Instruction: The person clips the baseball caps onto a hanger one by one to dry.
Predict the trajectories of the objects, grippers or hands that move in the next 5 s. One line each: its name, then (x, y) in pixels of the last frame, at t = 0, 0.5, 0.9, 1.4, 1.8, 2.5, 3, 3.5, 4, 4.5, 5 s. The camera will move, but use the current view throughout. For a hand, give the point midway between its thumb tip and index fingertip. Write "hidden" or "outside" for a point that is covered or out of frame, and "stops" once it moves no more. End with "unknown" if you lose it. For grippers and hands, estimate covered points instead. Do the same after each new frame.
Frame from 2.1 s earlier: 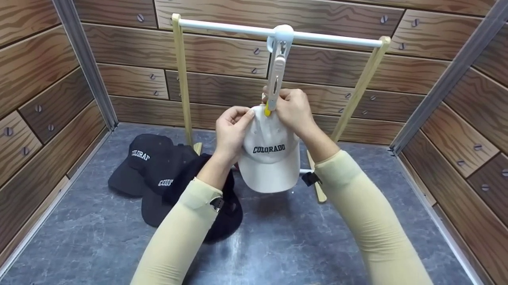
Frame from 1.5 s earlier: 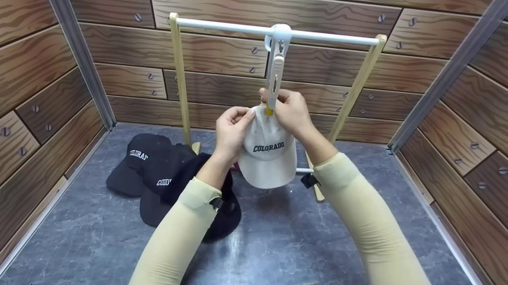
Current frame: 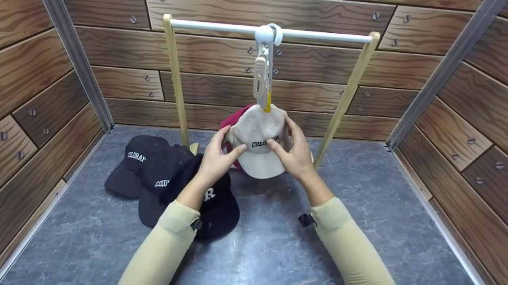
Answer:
left hand: (246, 140) (241, 153) (232, 156) (218, 160) (210, 162) (200, 167) (200, 169) (200, 168) (204, 172) (207, 174) (209, 174)
right hand: (284, 132) (286, 145) (283, 149) (273, 155) (264, 162) (242, 171) (228, 167) (222, 166) (221, 170) (223, 174) (225, 172)

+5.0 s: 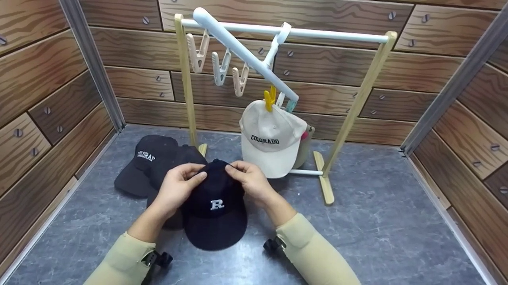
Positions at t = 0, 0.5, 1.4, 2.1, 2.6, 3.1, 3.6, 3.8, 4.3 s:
black baseball cap with R logo: (215, 204) (219, 204) (226, 197) (234, 189) (238, 185) (241, 183) (243, 180) (244, 178) (246, 176)
left hand: (217, 175) (218, 174) (227, 165) (238, 155) (243, 152) (246, 149) (249, 145) (251, 143) (251, 140)
right hand: (233, 174) (236, 171) (242, 162) (251, 156) (257, 153) (260, 151) (263, 147) (266, 146) (269, 143)

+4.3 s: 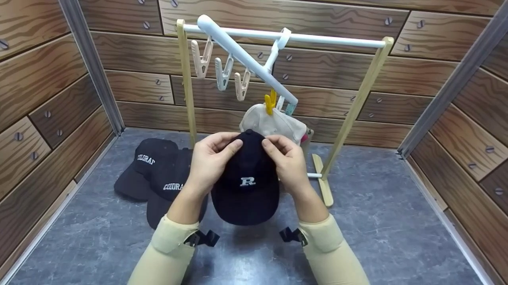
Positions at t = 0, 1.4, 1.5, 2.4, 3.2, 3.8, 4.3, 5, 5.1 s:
black baseball cap with R logo: (246, 179) (244, 176) (244, 177) (243, 177) (247, 175) (252, 166) (255, 161) (258, 153) (258, 152)
white plastic hanger with clips: (256, 67) (255, 66) (255, 67) (256, 65) (259, 66) (264, 66) stops
left hand: (251, 144) (245, 142) (245, 142) (246, 142) (247, 139) (250, 129) (250, 123) (252, 114) (252, 113)
right hand: (269, 146) (250, 90) (248, 89) (250, 89) (256, 90) (263, 92) (267, 96) (271, 97) (272, 97)

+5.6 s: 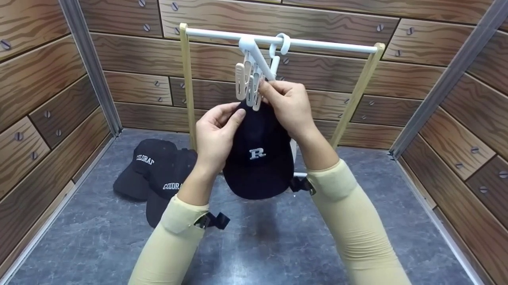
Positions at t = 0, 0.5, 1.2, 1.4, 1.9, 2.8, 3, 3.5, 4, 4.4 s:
black baseball cap with R logo: (258, 150) (257, 153) (266, 153) (267, 152) (267, 151) (264, 151) (263, 150) (261, 147) (259, 139) (259, 139)
white plastic hanger with clips: (266, 70) (267, 74) (275, 81) stops
left hand: (252, 114) (253, 117) (257, 130) (256, 133) (251, 141) (241, 150) (238, 151) (231, 151) (217, 147) (206, 147)
right hand: (267, 97) (268, 100) (273, 111) (276, 116) (284, 124) (291, 140) (290, 142) (288, 145) (275, 155) (266, 162)

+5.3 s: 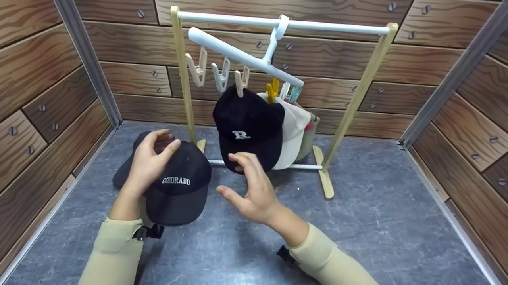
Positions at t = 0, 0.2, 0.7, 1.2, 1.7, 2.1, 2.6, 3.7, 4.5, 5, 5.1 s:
dark navy Colorado baseball cap: (178, 182) (178, 182) (178, 182) (178, 182) (177, 182) (177, 182) (177, 183) (176, 195) (178, 190) stops
left hand: (185, 141) (182, 141) (176, 145) (177, 148) (178, 151) (179, 153) (182, 154) (190, 160) (186, 155) (185, 151) (185, 151)
right hand: (232, 174) (226, 174) (215, 169) (211, 168) (210, 164) (209, 164) (206, 165) (202, 173) (202, 168) stops

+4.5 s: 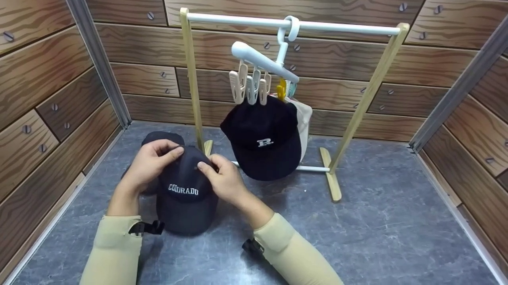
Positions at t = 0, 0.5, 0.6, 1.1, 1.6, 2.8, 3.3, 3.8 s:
dark navy Colorado baseball cap: (186, 190) (186, 188) (186, 187) (190, 184) (195, 182) (213, 174) (219, 171) (226, 168)
left hand: (193, 155) (193, 151) (193, 151) (194, 147) (196, 144) (211, 136) (218, 132) (225, 130)
right hand: (209, 169) (209, 166) (209, 166) (212, 162) (216, 159) (232, 148) (239, 145) (246, 141)

